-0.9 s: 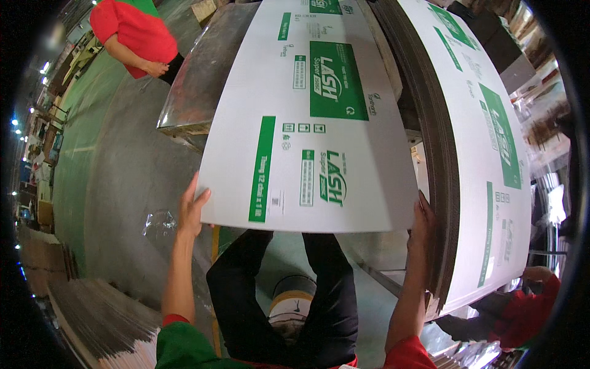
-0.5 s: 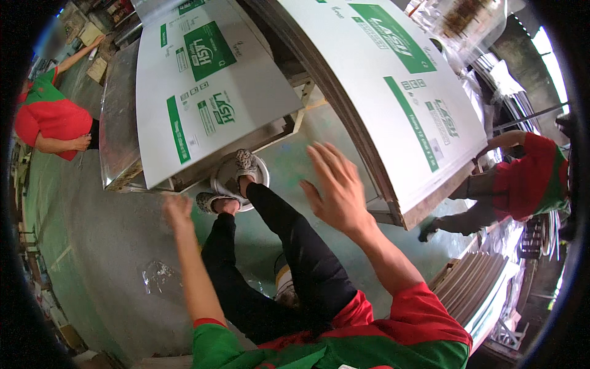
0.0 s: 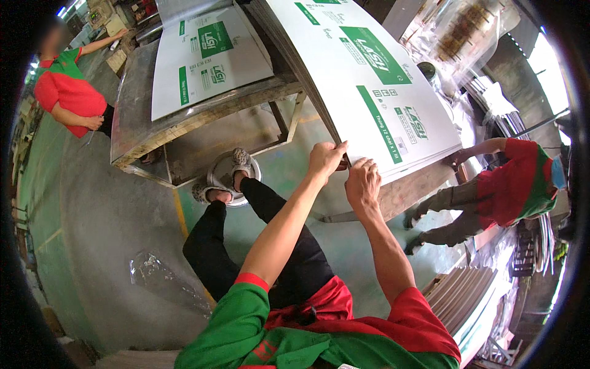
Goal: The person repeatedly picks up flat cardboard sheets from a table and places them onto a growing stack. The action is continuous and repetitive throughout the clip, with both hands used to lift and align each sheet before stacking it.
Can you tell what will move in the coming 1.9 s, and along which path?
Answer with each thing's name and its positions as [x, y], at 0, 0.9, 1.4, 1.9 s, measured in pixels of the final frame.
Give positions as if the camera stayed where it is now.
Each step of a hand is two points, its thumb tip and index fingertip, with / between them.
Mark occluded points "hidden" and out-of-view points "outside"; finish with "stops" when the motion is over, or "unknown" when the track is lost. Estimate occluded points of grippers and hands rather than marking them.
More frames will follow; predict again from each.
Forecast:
white cardboard sheet with green print: [364, 69] [235, 132] [215, 157] [212, 120]
left hand: [346, 144]/[342, 155] [166, 284]/[168, 276] [184, 308]/[171, 295] [165, 252]/[156, 241]
right hand: [357, 174]/[364, 162] [365, 227]/[363, 219] [354, 250]/[356, 229] [335, 198]/[338, 188]

